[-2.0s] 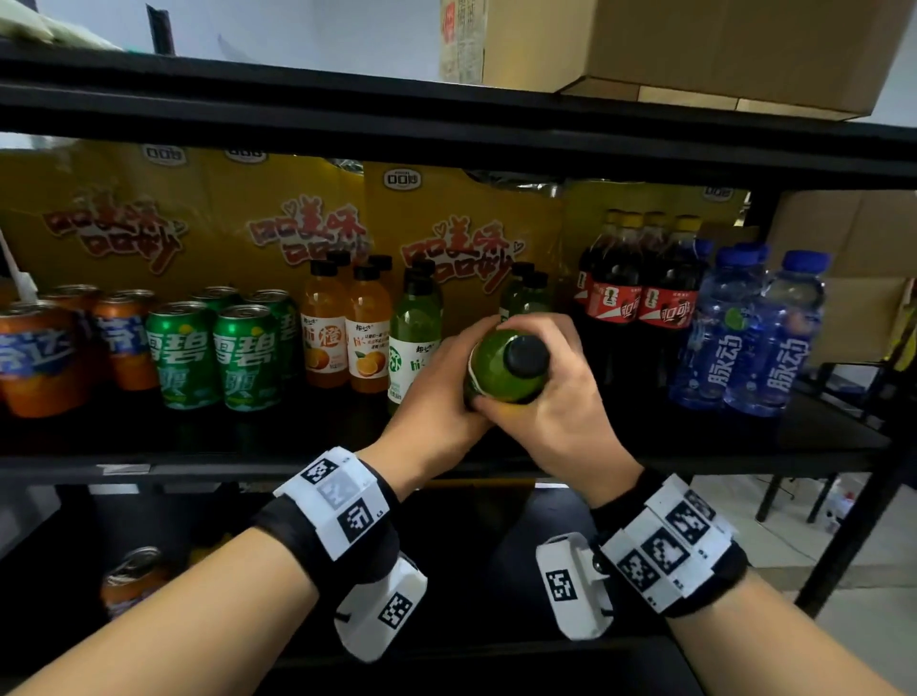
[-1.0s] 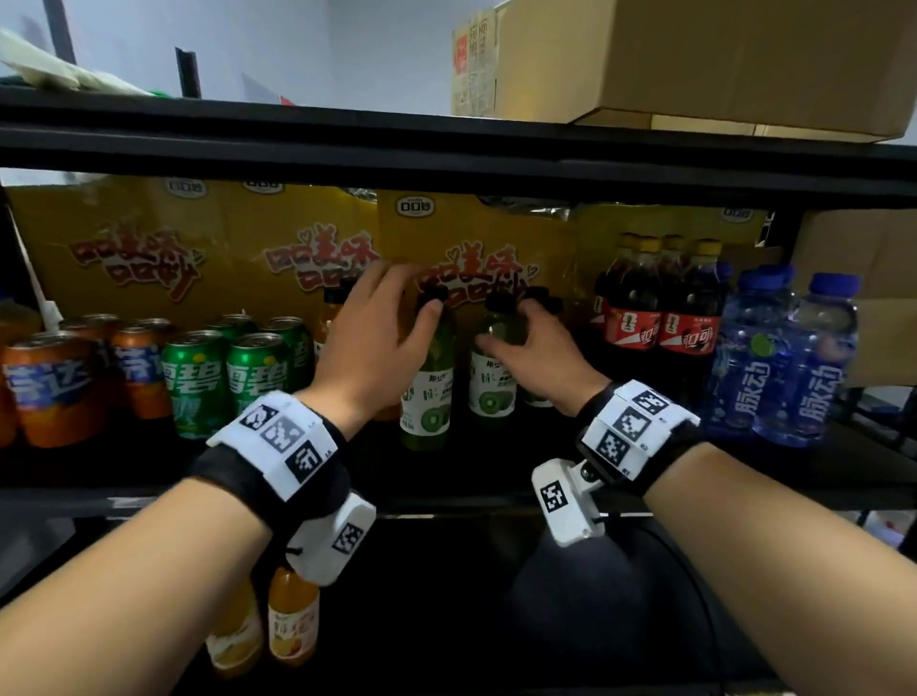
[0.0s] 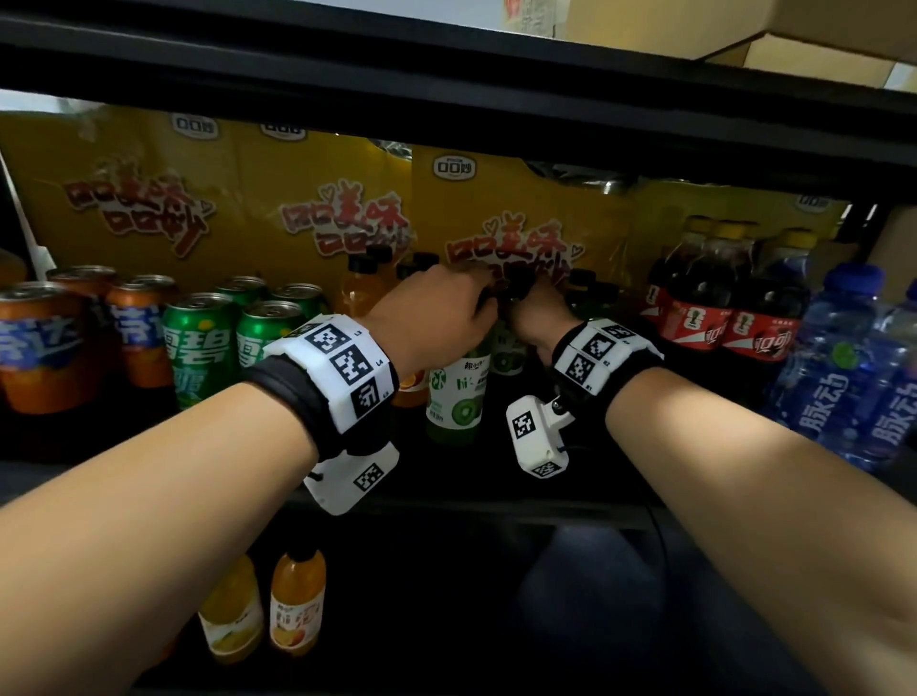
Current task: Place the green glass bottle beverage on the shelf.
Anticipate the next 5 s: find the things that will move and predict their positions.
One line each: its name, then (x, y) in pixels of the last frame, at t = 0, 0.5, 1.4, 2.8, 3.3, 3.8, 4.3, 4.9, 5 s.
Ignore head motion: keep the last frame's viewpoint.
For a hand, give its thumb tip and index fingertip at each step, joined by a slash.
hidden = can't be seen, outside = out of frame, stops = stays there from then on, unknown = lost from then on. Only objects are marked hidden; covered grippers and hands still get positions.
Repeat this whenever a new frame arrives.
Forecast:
green kiwi juice bottle: (509, 333) (550, 328) stops
green kiwi juice bottle: (603, 304) (590, 349) (586, 372) stops
left hand: (493, 297)/(481, 293) (525, 298)/(528, 287) (603, 426)/(577, 369) (595, 410)/(566, 370) (591, 417)/(569, 377) (596, 415)/(580, 386) (580, 398)/(574, 384) (578, 402)/(578, 398) (591, 407)/(571, 386)
right hand: (499, 295)/(510, 282) (571, 275)/(579, 257) (576, 367)/(594, 343) (600, 390)/(592, 367) (602, 389)/(598, 369) (597, 386)/(590, 371) (616, 378)/(603, 362) (608, 377)/(600, 363) (610, 377)/(595, 360)

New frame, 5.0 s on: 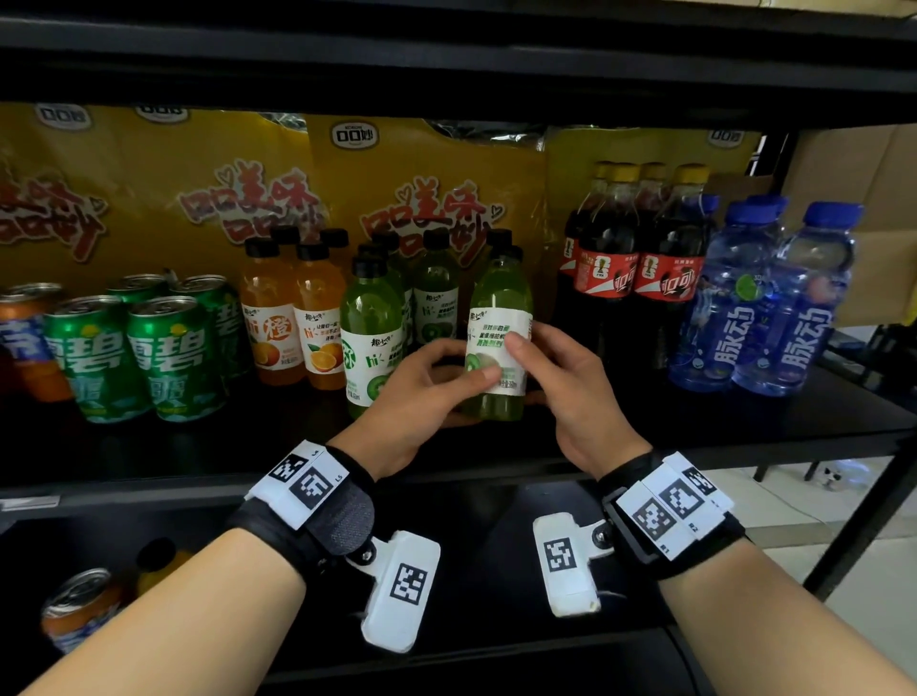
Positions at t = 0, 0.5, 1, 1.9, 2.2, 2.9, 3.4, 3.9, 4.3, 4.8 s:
green kiwi juice bottle: (500, 336) (501, 338) (498, 339) (494, 325) (485, 368) (464, 322) (435, 314) stops
green kiwi juice bottle: (491, 254) (491, 254) (491, 254) (491, 254) (491, 254) (491, 254) (491, 254) (491, 254) (482, 293) (491, 304)
left hand: (496, 367)/(486, 349) (494, 371)/(492, 345) (483, 324)/(503, 333) (492, 377)/(483, 292) (481, 377)/(485, 280) (395, 241)/(390, 229) (388, 285)/(405, 266) (391, 287)/(405, 286) (439, 314)/(441, 293) (492, 415)/(489, 394)
right hand: (513, 335)/(505, 320) (514, 336)/(513, 319) (524, 304)/(506, 325) (477, 355)/(505, 264) (478, 394)/(478, 319) (433, 338)/(447, 296) (429, 354)/(431, 312) (430, 333)/(437, 302) (479, 254)/(495, 232) (479, 284)/(485, 274)

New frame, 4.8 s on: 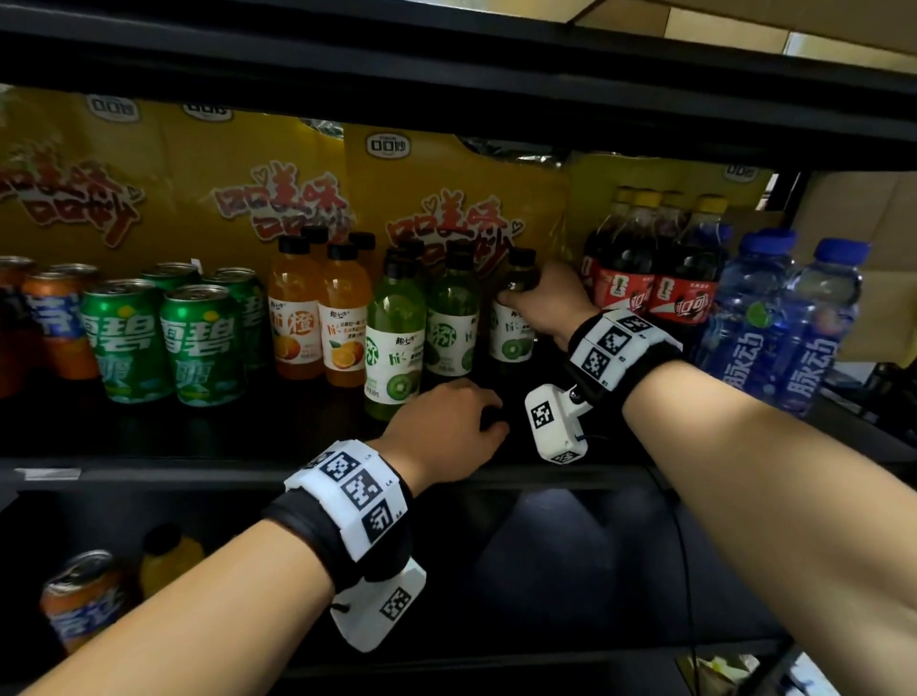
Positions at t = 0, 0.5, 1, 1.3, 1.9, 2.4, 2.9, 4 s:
green kiwi juice bottle: (513, 313) (541, 346) (529, 331) (539, 334) (536, 333) (538, 338) (542, 336) (544, 343)
left hand: (506, 421)/(503, 401) (550, 378)/(521, 346) (536, 374)/(508, 337) (540, 390)/(511, 340) (536, 375)/(507, 330) (536, 377)/(508, 333) (530, 375)/(509, 339) (525, 376)/(527, 354)
right hand: (498, 294)/(504, 285) (523, 305)/(549, 294) (528, 346)/(530, 334) (536, 345)/(526, 341) (532, 354)/(529, 341) (527, 354)/(527, 343) (536, 346)/(542, 335) (551, 338)/(548, 331)

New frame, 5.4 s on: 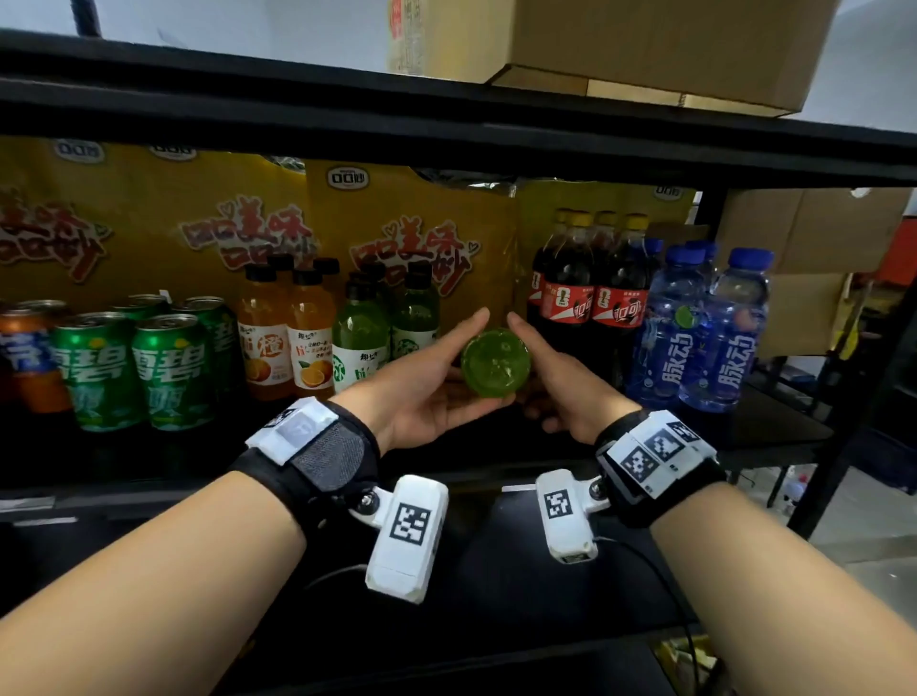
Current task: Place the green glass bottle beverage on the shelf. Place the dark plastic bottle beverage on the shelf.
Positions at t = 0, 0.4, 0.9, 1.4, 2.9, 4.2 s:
green kiwi juice bottle: (496, 362) (490, 354) (477, 358) (436, 358) (415, 352) (415, 352)
left hand: (498, 316)/(502, 349) (504, 371)/(489, 355) (460, 385)/(460, 309) (377, 360)/(336, 303) (486, 431)/(477, 389) (571, 367)/(535, 335)
right hand: (509, 311)/(493, 378) (501, 309)/(484, 342) (463, 386)/(475, 329) (417, 372)/(443, 330) (525, 418)/(541, 393) (573, 352)/(586, 321)

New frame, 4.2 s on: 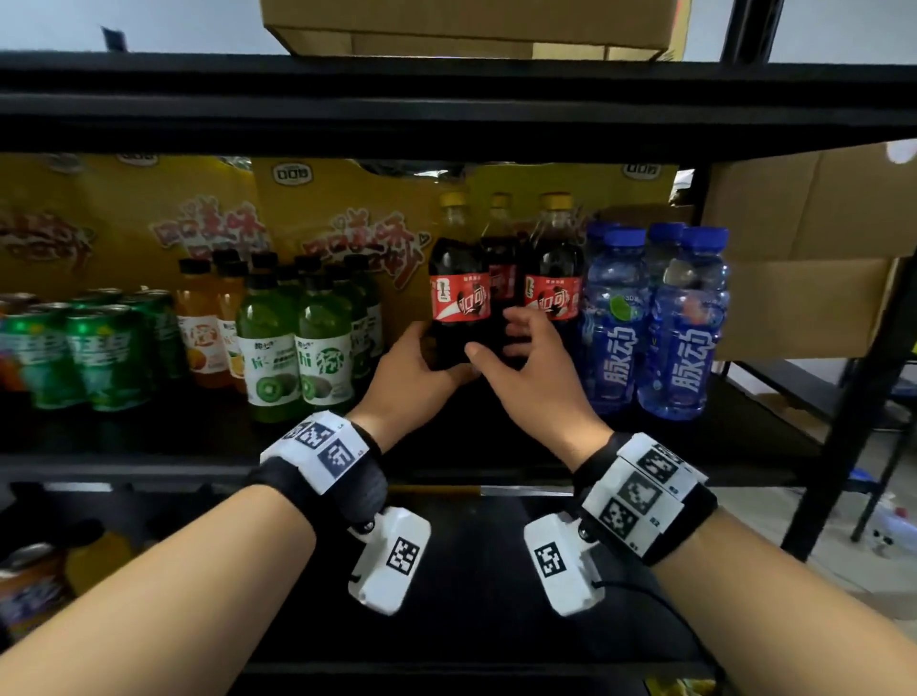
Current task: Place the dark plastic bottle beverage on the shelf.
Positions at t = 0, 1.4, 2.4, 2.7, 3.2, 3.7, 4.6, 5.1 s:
dark cola bottle with yellow cap: (460, 297) (434, 307) (410, 308) (346, 361) (210, 571) (234, 549) (215, 575) hidden
left hand: (478, 363)/(449, 328) (435, 353)/(427, 330) (415, 386)/(406, 323) (292, 397)/(322, 375) (184, 448)/(197, 434) (170, 444)/(192, 429) (228, 447)/(244, 427) (412, 413)/(417, 392)
right hand: (468, 346)/(496, 313) (425, 310)/(441, 295) (398, 348)/(414, 290) (342, 386)/(354, 346) (204, 627)/(207, 541) (219, 585)/(241, 528) (312, 571)/(321, 528) (446, 415)/(455, 406)

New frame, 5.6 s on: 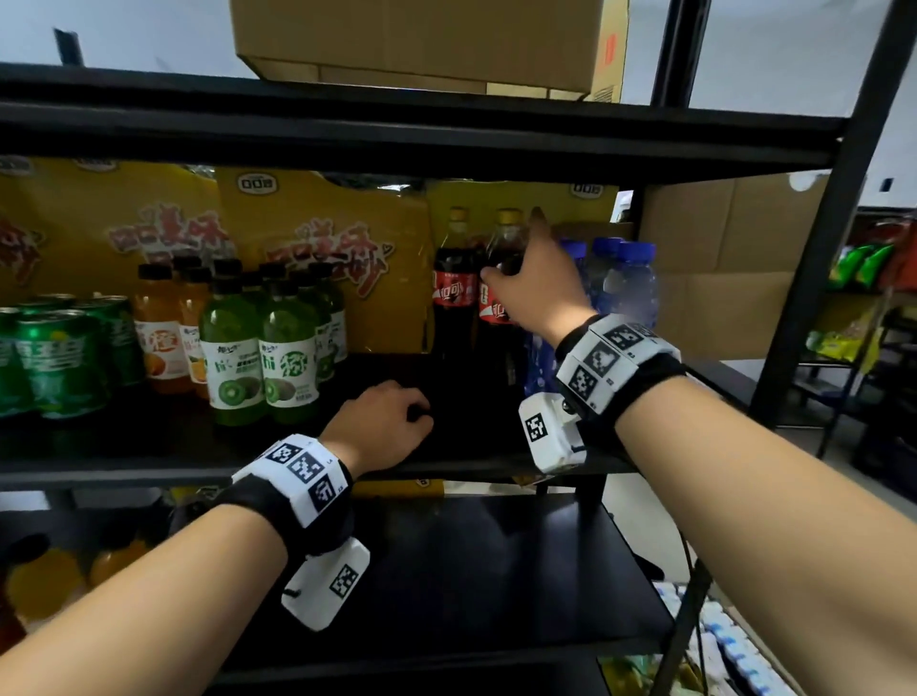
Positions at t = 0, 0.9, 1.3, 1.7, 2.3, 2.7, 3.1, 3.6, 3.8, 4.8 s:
dark cola bottle with yellow cap: (500, 301) (428, 309) (417, 298) (420, 298) (418, 303) (423, 298) (422, 300) (425, 296) (428, 293) (413, 310)
left hand: (432, 417)/(429, 405) (452, 356)/(444, 350) (426, 346)/(435, 329) (436, 343)/(418, 318) (438, 366)/(417, 332) (437, 362)/(426, 335) (436, 363)/(436, 339) (433, 358)/(426, 318) (438, 356)/(418, 316) (429, 367)/(430, 350)
right hand: (487, 268)/(534, 208) (416, 263)/(442, 254) (416, 318)/(425, 294) (406, 322)/(420, 294) (400, 327)/(420, 295) (406, 309)/(422, 288) (412, 311)/(431, 286) (406, 310)/(417, 290) (411, 304)/(429, 282) (403, 317)/(421, 290)

